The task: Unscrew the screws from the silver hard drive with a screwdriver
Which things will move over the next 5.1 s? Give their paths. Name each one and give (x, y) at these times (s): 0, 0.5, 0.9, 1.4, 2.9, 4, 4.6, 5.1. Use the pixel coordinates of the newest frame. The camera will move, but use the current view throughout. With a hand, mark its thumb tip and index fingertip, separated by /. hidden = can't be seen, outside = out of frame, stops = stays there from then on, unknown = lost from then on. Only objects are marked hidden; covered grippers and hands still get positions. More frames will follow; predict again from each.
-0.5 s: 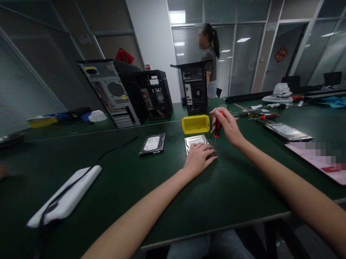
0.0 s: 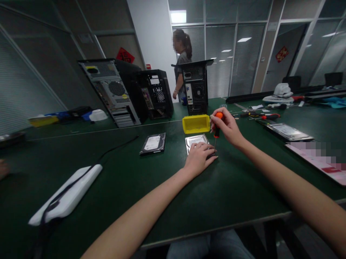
right hand: (213, 119)/(213, 117) (215, 117)/(210, 115) (218, 116)/(213, 117) (213, 119)/(213, 116) (213, 119)/(212, 111) (222, 113)/(212, 115) (212, 121)/(214, 120) (213, 120)/(216, 120)

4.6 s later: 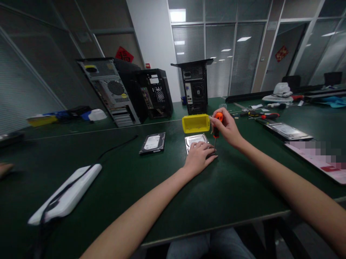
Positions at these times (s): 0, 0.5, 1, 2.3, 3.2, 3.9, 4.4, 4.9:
right hand: (212, 120)/(214, 119) (212, 119)/(216, 119) (221, 113)/(214, 118) (217, 115)/(212, 118) (219, 115)/(210, 117) (213, 119)/(212, 119) (211, 120)/(212, 118) (211, 121)/(211, 118)

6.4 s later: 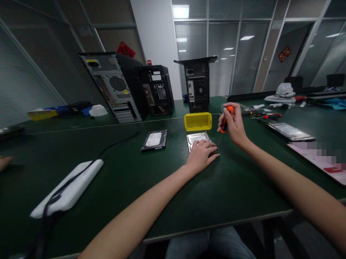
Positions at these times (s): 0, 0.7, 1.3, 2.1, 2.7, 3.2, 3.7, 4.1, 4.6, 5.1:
orange and black screwdriver: (224, 127) (229, 139) (226, 140) stops
left hand: (219, 155)/(219, 150) (212, 144)/(213, 135) (185, 122)/(180, 117) (185, 129)/(184, 125) (183, 131)/(183, 127) (183, 125)/(181, 122) (187, 132)/(187, 127) (187, 132)/(188, 129) (187, 134)/(186, 132) (186, 134)/(185, 134)
right hand: (226, 110)/(225, 108) (225, 123)/(225, 127) (222, 125)/(222, 130) stops

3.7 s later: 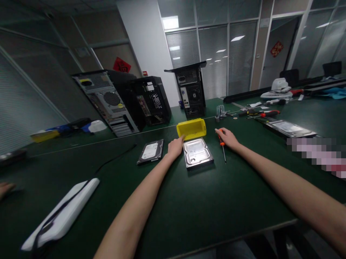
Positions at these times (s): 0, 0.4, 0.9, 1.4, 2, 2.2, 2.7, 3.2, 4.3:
left hand: (184, 140)/(184, 135) (185, 140)/(185, 136) (185, 142)/(183, 140) (184, 142)/(182, 142) (182, 143)/(181, 141) (182, 143)/(181, 142) (181, 143)/(181, 142) (180, 154)/(181, 153) (183, 147)/(187, 143)

